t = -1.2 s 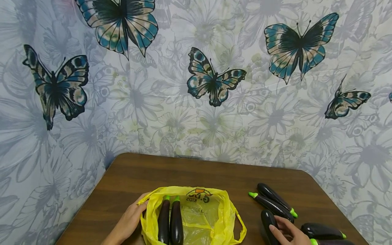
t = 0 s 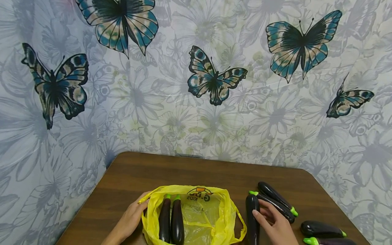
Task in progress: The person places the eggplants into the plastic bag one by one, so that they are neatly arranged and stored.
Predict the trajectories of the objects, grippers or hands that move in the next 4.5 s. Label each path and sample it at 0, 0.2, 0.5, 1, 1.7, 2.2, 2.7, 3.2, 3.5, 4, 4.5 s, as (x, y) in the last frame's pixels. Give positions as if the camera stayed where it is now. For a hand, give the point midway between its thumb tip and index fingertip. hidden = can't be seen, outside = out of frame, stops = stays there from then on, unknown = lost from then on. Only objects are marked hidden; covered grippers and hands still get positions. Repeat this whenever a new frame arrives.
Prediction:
dark purple eggplant with green stem: (253, 220) (249, 218) (242, 216) (230, 216) (216, 215) (203, 215) (193, 220) (191, 219) (187, 220) stops
right hand: (255, 206) (250, 203) (243, 199) (228, 198) (214, 195) (202, 196) (193, 204) (191, 202) (189, 204) (187, 210) (188, 211)

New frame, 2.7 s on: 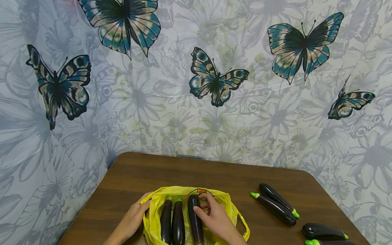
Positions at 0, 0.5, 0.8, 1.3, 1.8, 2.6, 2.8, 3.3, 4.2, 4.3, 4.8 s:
dark purple eggplant with green stem: (195, 220) (193, 220) (189, 221) stops
right hand: (195, 205) (192, 203) (191, 205) (189, 210) (190, 212) (207, 198) (215, 193) (240, 185) (264, 190) (265, 191) (270, 199)

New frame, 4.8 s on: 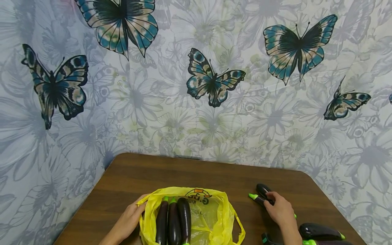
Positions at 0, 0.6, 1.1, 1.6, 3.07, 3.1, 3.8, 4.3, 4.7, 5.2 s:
dark purple eggplant with green stem: (268, 207) (265, 213) (261, 214) (261, 210) (247, 202) (247, 202) (236, 204) (227, 206) (221, 209) (215, 213)
right hand: (267, 200) (263, 203) (261, 201) (261, 197) (247, 187) (247, 187) (235, 187) (227, 189) (220, 191) (214, 194)

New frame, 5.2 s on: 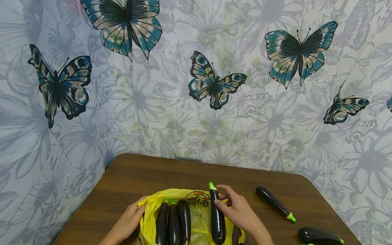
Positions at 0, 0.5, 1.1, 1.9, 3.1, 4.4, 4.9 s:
dark purple eggplant with green stem: (217, 214) (210, 217) (201, 221) (196, 225) stops
right hand: (214, 196) (206, 200) (197, 209) (193, 215) (202, 213) (234, 194) (247, 190)

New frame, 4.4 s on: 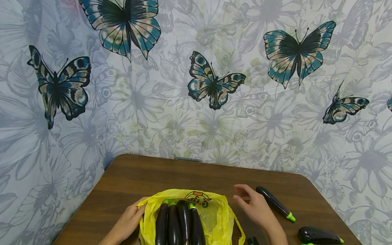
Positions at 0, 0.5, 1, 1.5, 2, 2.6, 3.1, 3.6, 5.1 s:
dark purple eggplant with green stem: (274, 202) (274, 202) (274, 202) (274, 201) (273, 200) (274, 201) (274, 203) (275, 204) (258, 216)
right hand: (234, 194) (247, 190) (258, 190) (267, 194) (270, 197) (271, 199) (272, 200) (273, 201) (261, 199)

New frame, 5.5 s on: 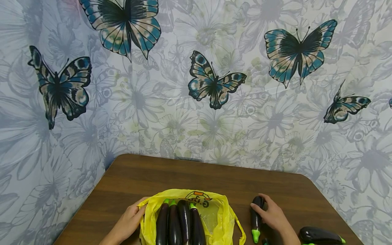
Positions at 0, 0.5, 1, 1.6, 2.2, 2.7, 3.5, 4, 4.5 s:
dark purple eggplant with green stem: (256, 218) (254, 217) (254, 213) (254, 212) (249, 211) (243, 209) (231, 206) (222, 209) (218, 208)
right hand: (256, 201) (254, 199) (253, 196) (252, 193) (246, 192) (240, 190) (229, 187) (220, 190) (217, 191)

